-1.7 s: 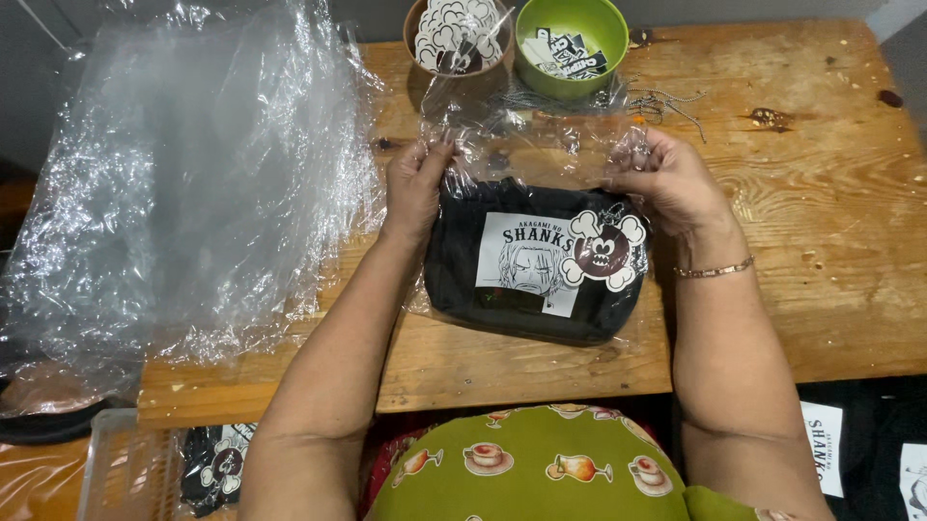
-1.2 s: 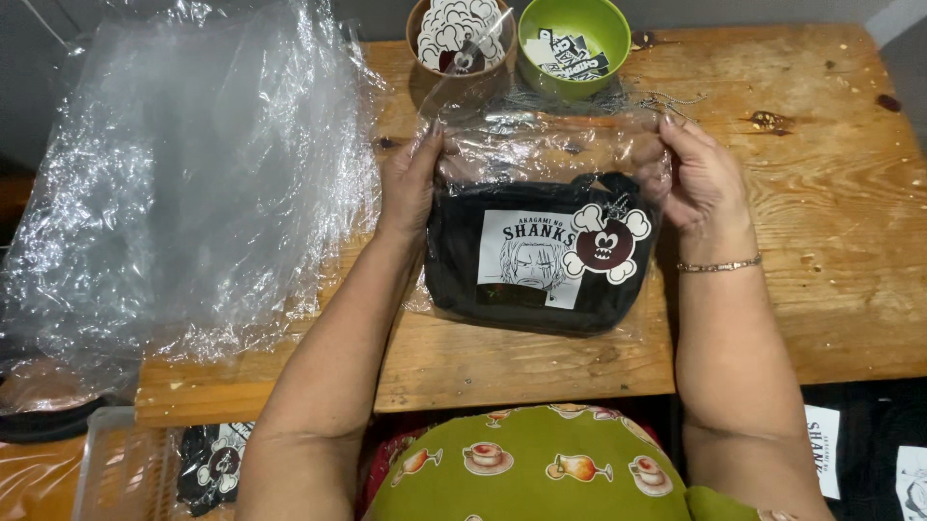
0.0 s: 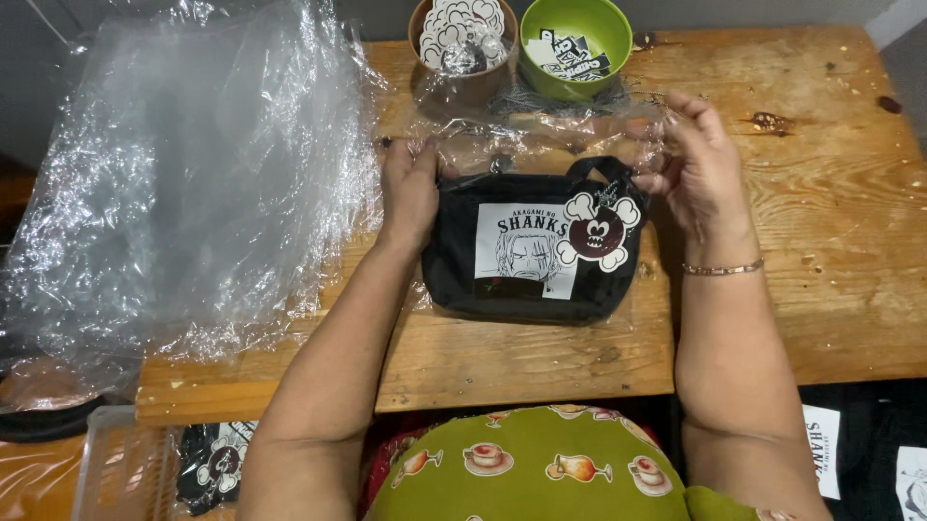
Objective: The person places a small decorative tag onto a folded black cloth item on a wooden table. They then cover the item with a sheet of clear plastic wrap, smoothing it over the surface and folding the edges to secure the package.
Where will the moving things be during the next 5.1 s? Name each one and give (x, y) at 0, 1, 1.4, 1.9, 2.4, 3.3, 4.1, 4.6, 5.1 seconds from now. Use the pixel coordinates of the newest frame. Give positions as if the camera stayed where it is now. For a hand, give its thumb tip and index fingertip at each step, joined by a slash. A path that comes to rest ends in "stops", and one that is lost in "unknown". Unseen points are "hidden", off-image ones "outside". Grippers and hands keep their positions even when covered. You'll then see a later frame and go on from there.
black pouch with skull tag in clear plastic bag: (532, 243) (525, 211) (510, 211) (512, 198) (522, 183) (560, 143) (543, 147) (542, 171) (548, 182)
left hand: (430, 141)/(435, 147) (408, 127)/(405, 140) (392, 139)/(391, 119) (389, 138)/(393, 126) (387, 118)/(403, 121) (445, 183)/(452, 156) (436, 141)/(447, 153) (440, 133)/(460, 129) (447, 169)/(466, 177)
right hand: (670, 122)/(668, 99) (587, 213)/(601, 215) (582, 227)/(593, 241) (608, 186)/(590, 196) (608, 197)/(604, 184) (662, 156)/(651, 120) (669, 160)/(633, 124) (672, 144)/(674, 171) (656, 145)/(654, 119)

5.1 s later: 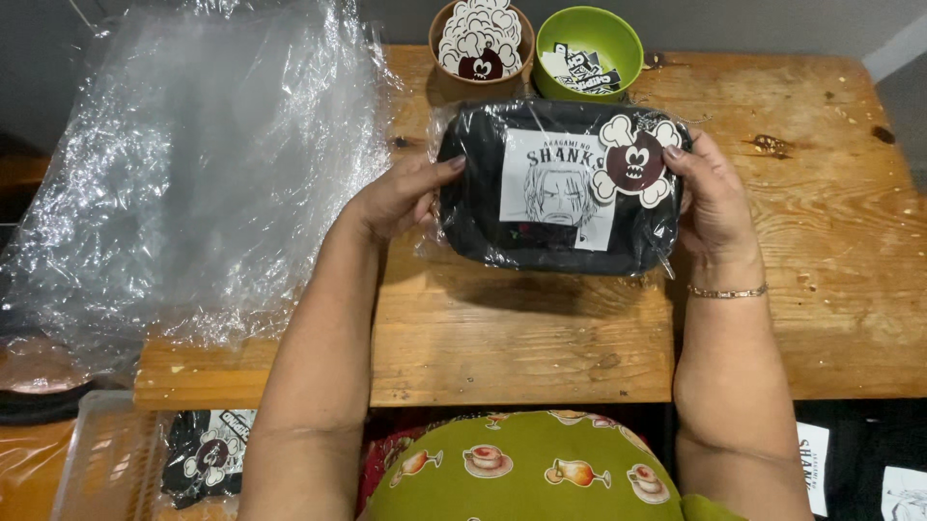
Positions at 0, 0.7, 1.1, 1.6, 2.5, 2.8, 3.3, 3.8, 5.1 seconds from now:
black pouch with skull tag in clear plastic bag: (558, 187) (536, 200) (536, 196) (524, 211) (529, 221) (527, 224) (523, 223) (517, 224) (514, 205)
left hand: (462, 168)/(477, 178) (464, 147)/(447, 169) (432, 149)/(431, 159) (428, 152)/(421, 161) (442, 156)/(433, 168) (444, 155)/(436, 161) (427, 154)/(426, 148) (428, 153)/(424, 143) (425, 143)/(390, 141)
right hand: (664, 156)/(662, 132) (619, 204)/(621, 164) (640, 180)/(628, 160) (614, 199)/(611, 191) (619, 181)/(623, 182) (616, 190)/(624, 181) (625, 188)/(625, 178) (617, 213)/(622, 210) (622, 201)/(617, 189)

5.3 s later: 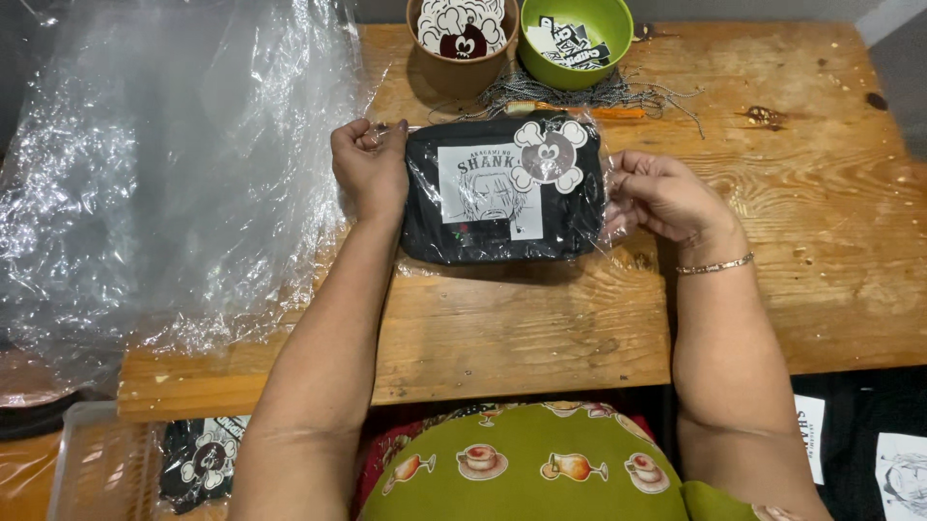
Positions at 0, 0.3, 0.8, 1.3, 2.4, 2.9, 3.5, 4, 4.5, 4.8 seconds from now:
black pouch with skull tag in clear plastic bag: (501, 190) (502, 197) (538, 174) (534, 153) (502, 169) stops
left hand: (404, 129)/(369, 128) (408, 128)/(369, 128) (416, 110)/(399, 122) (436, 146)/(439, 129) (420, 122)/(401, 140) (409, 137)/(403, 139) (468, 211)/(413, 143) (458, 227)/(403, 131) (430, 272)/(403, 131) (454, 259)/(404, 138)
right hand: (611, 188)/(601, 175) (597, 199)/(593, 196) (619, 163)/(617, 154) (619, 146)/(619, 148) (591, 171)/(597, 174) (606, 156)/(605, 163) (591, 186)/(601, 163) (582, 209)/(601, 148) (608, 179)/(611, 131) (597, 203)/(610, 119)

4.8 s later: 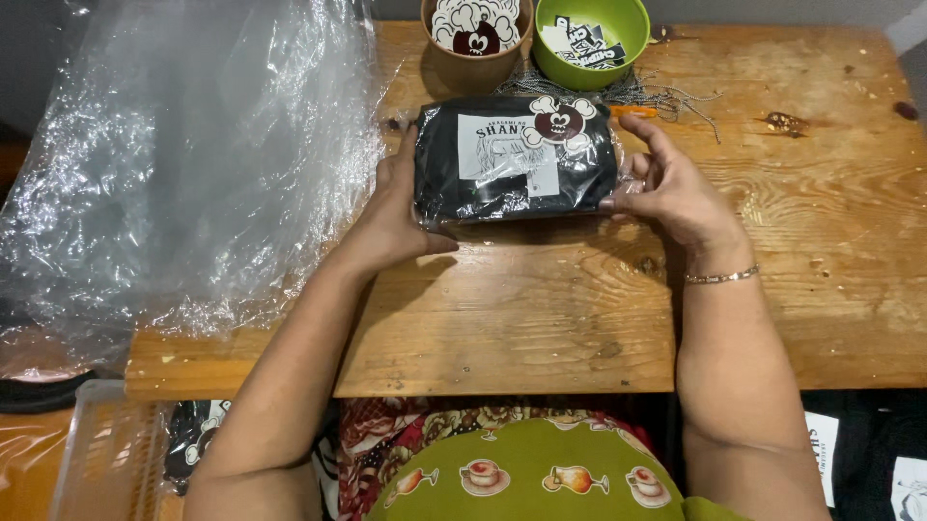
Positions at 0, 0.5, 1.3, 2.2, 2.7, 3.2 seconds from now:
black pouch with skull tag in clear plastic bag: (514, 159) (509, 157) (499, 168) (496, 177) stops
left hand: (457, 252)/(412, 128) (441, 224)/(410, 139) (413, 250)/(428, 156) (509, 159)/(493, 100) (492, 173)/(476, 127) (490, 175)/(472, 135)
right hand: (605, 201)/(623, 117) (593, 206)/(612, 125) (593, 205)/(605, 158) (505, 168)/(515, 109) (502, 182)/(516, 129) (499, 185)/(514, 137)

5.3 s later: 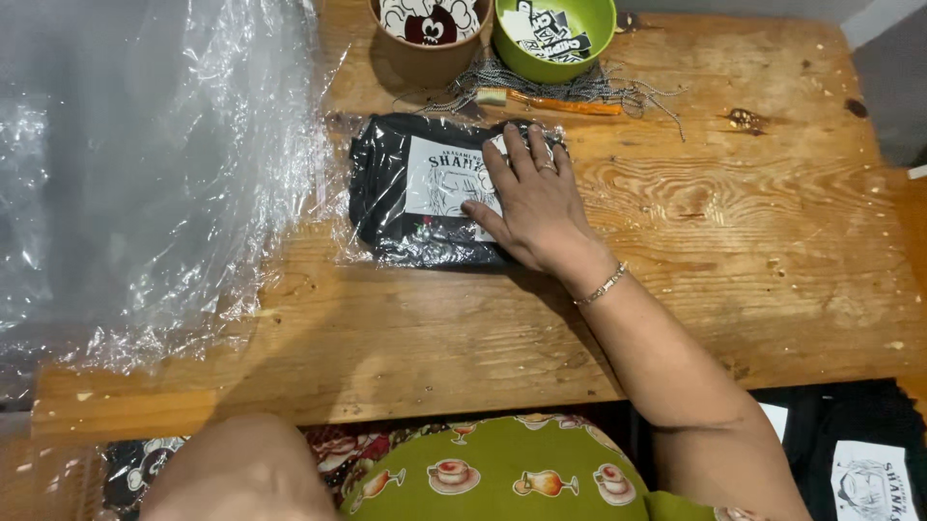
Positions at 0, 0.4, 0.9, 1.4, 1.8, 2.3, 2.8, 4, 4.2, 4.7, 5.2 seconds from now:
black pouch with skull tag in clear plastic bag: (458, 191) (458, 195) (461, 197) (462, 196) (463, 195) (460, 191) (461, 194) (470, 234) (467, 232) (471, 230) (475, 223)
left hand: (406, 318)/(492, 291) (460, 188)/(451, 144) (461, 186)/(450, 133) (460, 187)/(448, 139) (460, 185)/(448, 138) (460, 187)/(446, 139) (463, 185)/(448, 133) (452, 180)/(442, 135) (438, 175)/(435, 134) (376, 139)/(359, 145) (364, 145)/(361, 133)
right hand: (466, 200)/(489, 143) (489, 180)/(505, 129) (513, 164)/(546, 119) (501, 184)/(531, 130) (445, 218)/(473, 156) (486, 179)/(518, 124) (493, 165)/(519, 109) (485, 192)/(496, 134) (453, 221)/(462, 164) (557, 157)/(577, 171) (568, 149)/(561, 144)

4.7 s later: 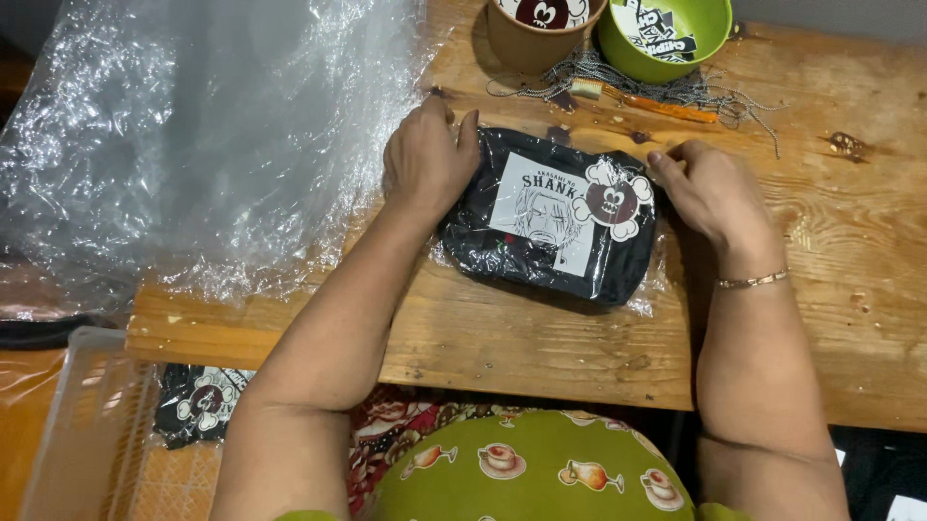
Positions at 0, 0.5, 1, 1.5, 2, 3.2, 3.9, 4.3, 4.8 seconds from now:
left hand: (471, 114)/(451, 119) (458, 119)/(456, 107) (498, 126)/(466, 108) (503, 130)/(467, 112) (540, 147)/(504, 109) (544, 168)/(527, 122) (543, 172)/(521, 125) (492, 118)/(460, 116) (459, 113)/(455, 104)
right hand: (650, 154)/(665, 172) (656, 149)/(648, 143) (662, 138)/(655, 139) (652, 148)/(654, 146) (625, 150)/(629, 133) (613, 171)/(658, 128) (626, 163)/(660, 119) (644, 161)/(667, 131) (661, 148)/(657, 150)

